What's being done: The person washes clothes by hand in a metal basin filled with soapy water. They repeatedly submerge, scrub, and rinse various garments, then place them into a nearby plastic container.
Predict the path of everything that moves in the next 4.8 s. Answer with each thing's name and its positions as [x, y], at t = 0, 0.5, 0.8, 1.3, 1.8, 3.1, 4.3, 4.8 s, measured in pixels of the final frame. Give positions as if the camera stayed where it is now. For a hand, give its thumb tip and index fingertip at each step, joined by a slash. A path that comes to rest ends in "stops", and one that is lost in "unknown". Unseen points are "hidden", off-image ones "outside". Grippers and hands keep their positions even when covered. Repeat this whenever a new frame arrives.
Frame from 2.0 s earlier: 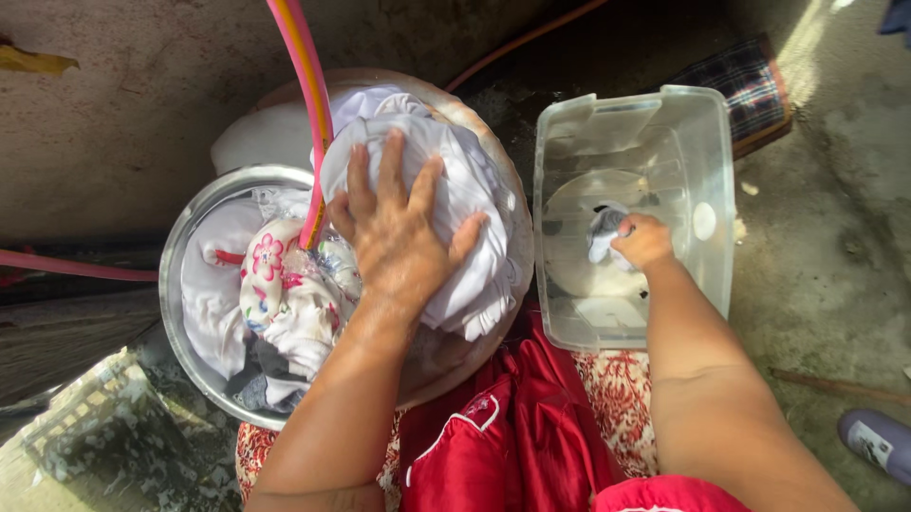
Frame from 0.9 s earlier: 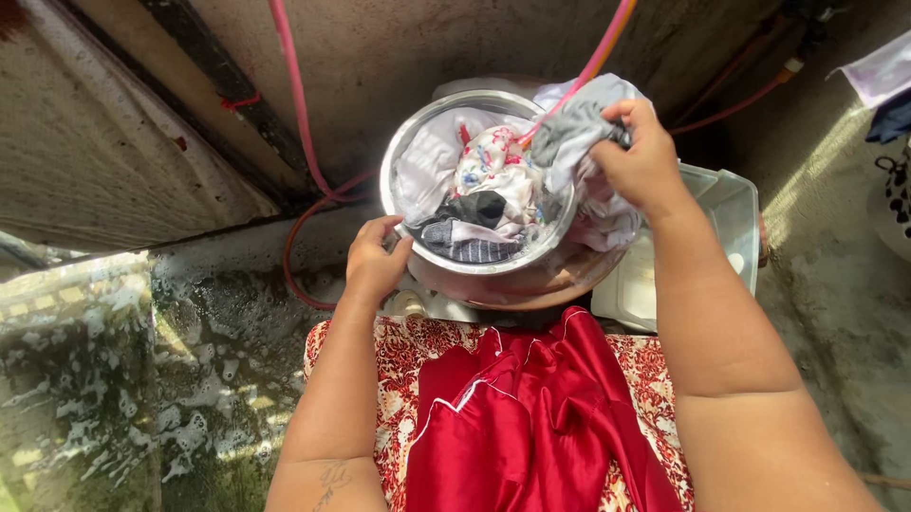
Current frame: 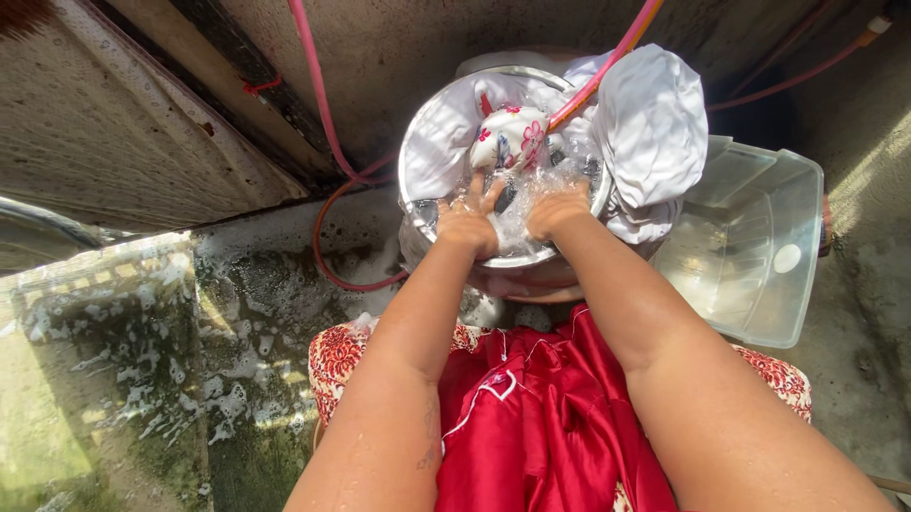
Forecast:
grey and white sock: [555, 178] [561, 180] [565, 181] [573, 183] stops
dark striped sock: [488, 233] [488, 233] [488, 233] [488, 233] hidden hidden [542, 168] [549, 130]
left hand: [496, 244]/[498, 183] [493, 150]/[479, 133] [514, 113]/[499, 89] [465, 214]/[461, 198] [472, 235]/[472, 220] [500, 240]/[511, 217] [544, 188]/[515, 149] [525, 90]/[530, 79]
right hand: [539, 220]/[542, 209] [525, 166]/[542, 138] [504, 125]/[499, 96] [515, 223]/[502, 206] [506, 232]/[511, 225] [527, 239]/[524, 217] [572, 128]/[561, 128] [555, 117]/[559, 109]

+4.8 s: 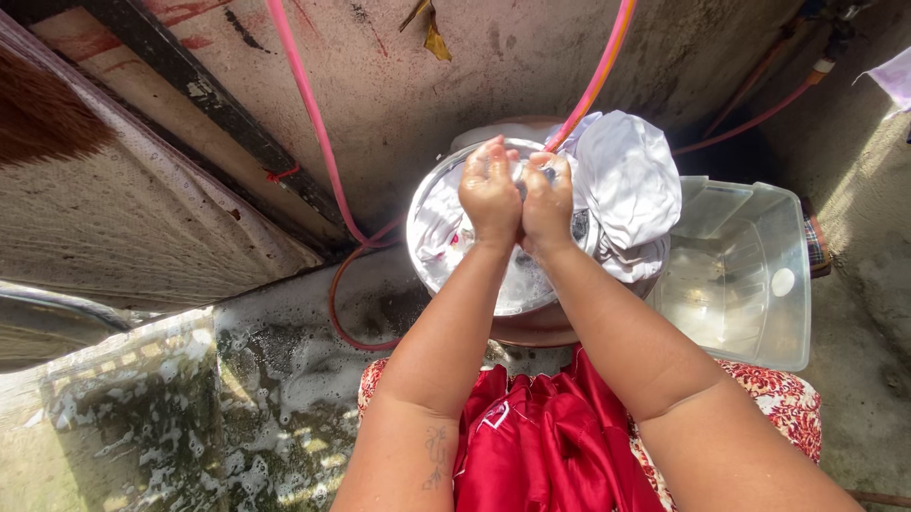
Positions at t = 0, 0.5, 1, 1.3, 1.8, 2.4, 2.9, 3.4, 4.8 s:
dark striped sock: [524, 179] [588, 200] [646, 219] [707, 299] stops
white sock with black patches: hidden hidden hidden hidden hidden [511, 218] [534, 240] [513, 264] [519, 243]
white floral garment: [463, 239] [463, 239] [463, 239] [463, 239] [497, 229] [486, 221] stops
left hand: [498, 150]/[501, 141] [595, 261]/[568, 262] [512, 261]/[493, 245] [484, 273]/[478, 261] [475, 256]/[469, 239] [499, 208]/[491, 188] [541, 268]/[530, 262] [526, 210]/[525, 214] [542, 267]/[504, 224]
right hand: [528, 168]/[531, 161] [497, 198]/[478, 193] [662, 181]/[657, 169] [653, 228]/[674, 196] [534, 258]/[526, 234] [501, 230]/[502, 199] [534, 237]/[537, 221] [531, 246]/[519, 234] [527, 230]/[534, 229]

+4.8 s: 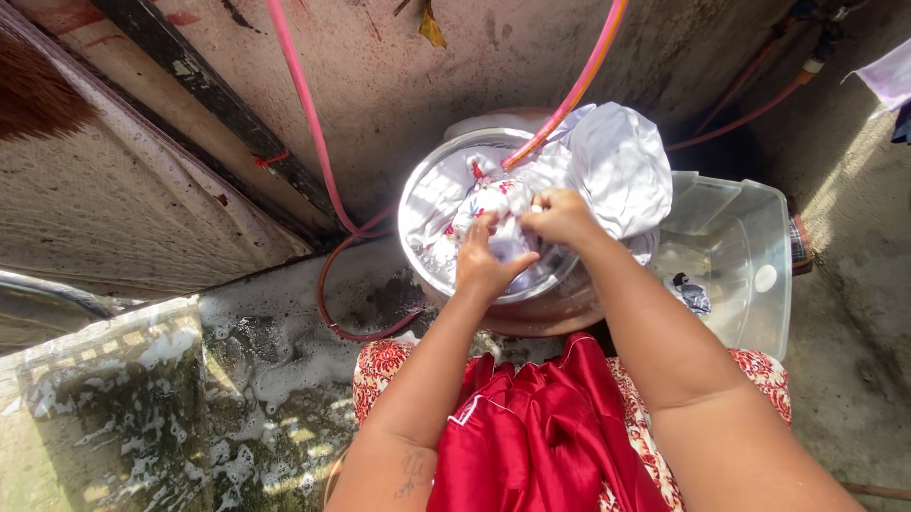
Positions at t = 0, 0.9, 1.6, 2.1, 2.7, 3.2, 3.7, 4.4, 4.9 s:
grey and white sock: hidden hidden hidden hidden hidden [551, 203] [560, 181] [538, 194] [698, 191]
white sock with black patches: [515, 235] [510, 200] [507, 231] [537, 206] [653, 201] [738, 196] [698, 286] stops
white floral garment: [481, 206] [481, 206] [481, 206] [481, 206] [481, 206] [481, 206] [481, 206] [481, 206] [516, 210]
left hand: [538, 259]/[500, 215] [488, 227]/[485, 206] [470, 189]/[522, 201] [564, 189]/[569, 171] [596, 310]/[577, 296] [542, 232]/[532, 203] [562, 202]/[563, 182] [498, 239]/[484, 229] [494, 240]/[487, 233]
right hand: [522, 222]/[529, 220] [522, 174]/[523, 163] [503, 235]/[509, 215] [536, 140]/[505, 156] [487, 236]/[498, 234] [753, 172]/[796, 147] [582, 188]/[567, 173] [537, 168]/[528, 174] [710, 169]/[731, 150]

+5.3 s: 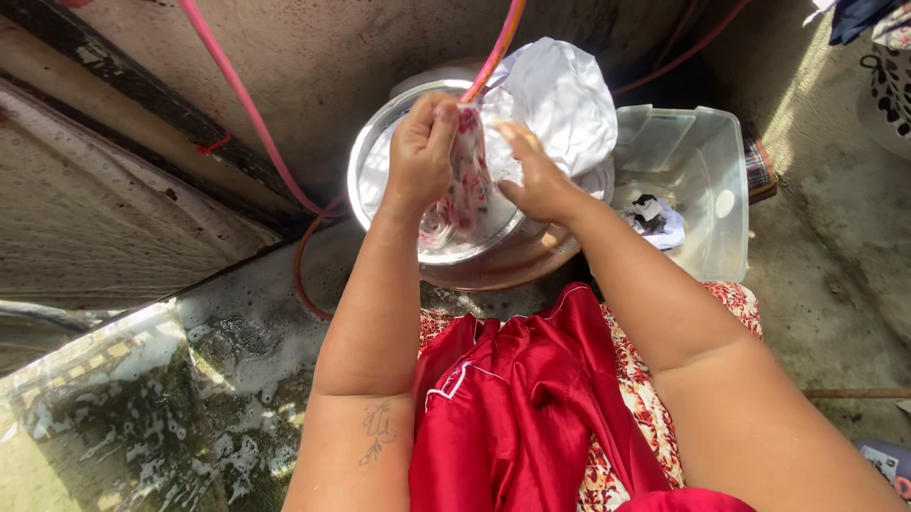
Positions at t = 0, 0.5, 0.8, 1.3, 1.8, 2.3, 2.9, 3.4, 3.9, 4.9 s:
white floral garment: [458, 178] [439, 135] [420, 154] [427, 180] [411, 170] [405, 172] [390, 155] [369, 130] [425, 175] [440, 174]
left hand: [446, 107]/[458, 118] [431, 191]/[419, 185] [386, 116]/[403, 119] [451, 208]/[402, 181] [367, 124]/[373, 115] [427, 157]/[412, 132] [421, 117]/[402, 66] [279, 106]/[282, 103] [461, 235]/[435, 170] [446, 231]/[439, 221]
right hand: [508, 172]/[504, 132] [446, 10]/[434, 11] [472, 119]/[472, 100] [457, 160]/[452, 156] [482, 102]/[475, 105] [489, 39]/[490, 55] [446, 181]/[446, 137] outside [462, 190]/[461, 164] [462, 220]/[462, 204]

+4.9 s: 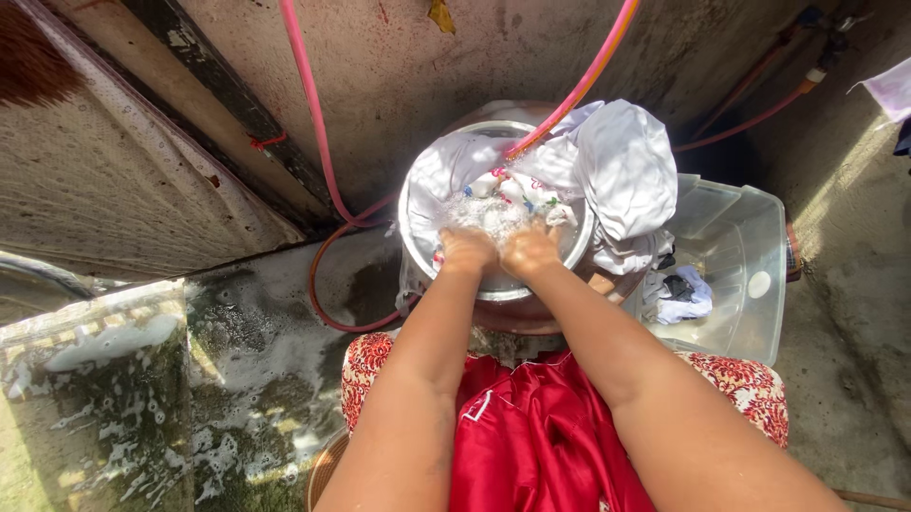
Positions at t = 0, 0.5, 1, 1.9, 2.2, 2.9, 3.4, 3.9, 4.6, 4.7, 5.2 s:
white floral garment: [508, 206] [520, 153] [556, 164] [520, 219] [498, 220] [463, 146] [526, 183] [554, 188] [526, 128] [549, 113] [564, 169]
left hand: [489, 258]/[483, 246] [497, 201]/[495, 180] [457, 141]/[460, 139] [499, 258]/[489, 252] [530, 253]/[522, 231] [416, 43]/[421, 25] [463, 147]/[515, 144] [504, 141]/[550, 145] [475, 95]/[494, 78] [506, 93]/[506, 70] [589, 240]/[600, 234]
right hand: [509, 250]/[510, 235] outside outside [528, 237]/[528, 233] [509, 196]/[503, 180] [505, 190]/[505, 181] [570, 142]/[526, 126] [612, 153]/[540, 142] [574, 119]/[541, 92] [594, 82]/[542, 81] [528, 138]/[519, 137]

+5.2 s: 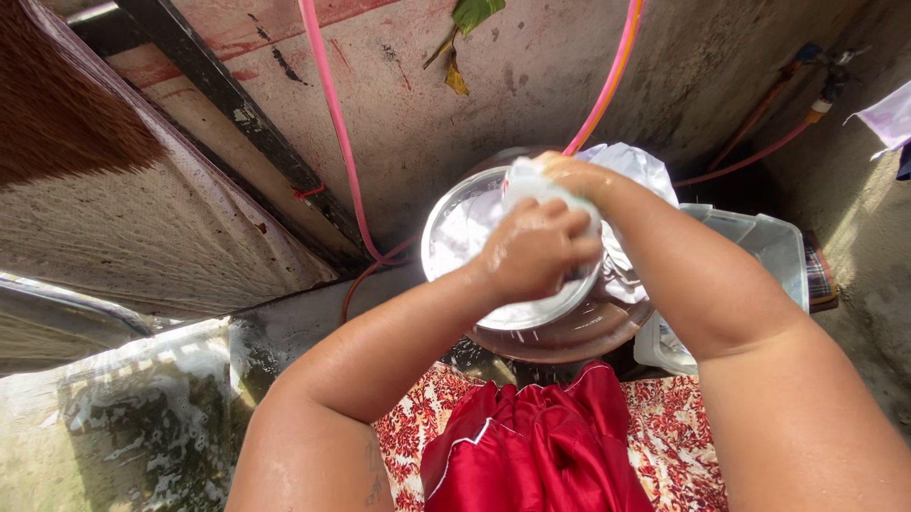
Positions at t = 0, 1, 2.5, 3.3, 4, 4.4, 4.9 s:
white floral garment: [544, 206] [780, 264] [670, 292] [670, 292] [670, 292] [670, 292] hidden
white garment with red print: [463, 232] [463, 232] [510, 228] [517, 226] [504, 226] [522, 224] [531, 237]
left hand: [574, 268]/[583, 262] [534, 302]/[527, 297] [508, 245]/[496, 227] [418, 266]/[415, 264] [376, 473]/[370, 477] [452, 319]/[444, 305] [434, 204]/[438, 207]
right hand: [523, 184]/[517, 184] [817, 254]/[810, 240] [528, 206]/[519, 195] [551, 201]/[541, 186] [541, 240]/[531, 226] [537, 185]/[528, 184] [592, 185]/[592, 170]

